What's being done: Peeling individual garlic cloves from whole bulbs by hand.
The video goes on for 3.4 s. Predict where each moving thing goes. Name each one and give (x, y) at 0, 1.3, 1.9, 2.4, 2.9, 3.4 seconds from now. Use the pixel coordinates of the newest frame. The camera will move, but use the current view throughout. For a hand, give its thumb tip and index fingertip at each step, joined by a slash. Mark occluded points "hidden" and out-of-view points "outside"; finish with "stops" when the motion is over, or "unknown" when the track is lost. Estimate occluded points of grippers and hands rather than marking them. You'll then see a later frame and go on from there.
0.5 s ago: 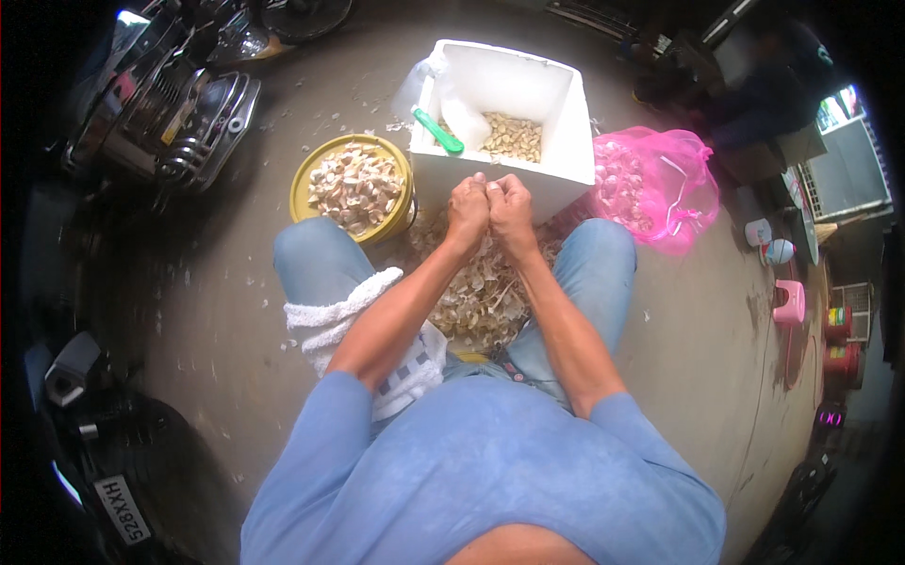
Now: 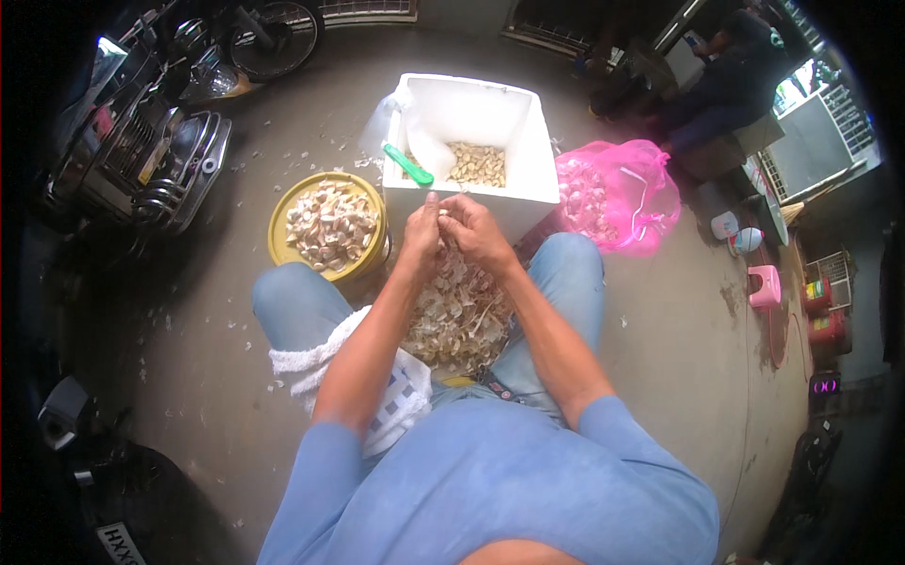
garlic clove: hidden hidden hidden (443, 210) (474, 206) (467, 204)
left hand: (430, 189)/(451, 209) (348, 195)/(347, 191) (383, 181)/(386, 181) (438, 191)/(440, 191) (465, 203)/(470, 204) (465, 205)/(467, 201)
right hand: (439, 212)/(437, 213) (455, 187)/(449, 185) (461, 231)/(459, 222) (448, 218)/(449, 202) (476, 208)/(470, 207) (468, 205)/(463, 199)

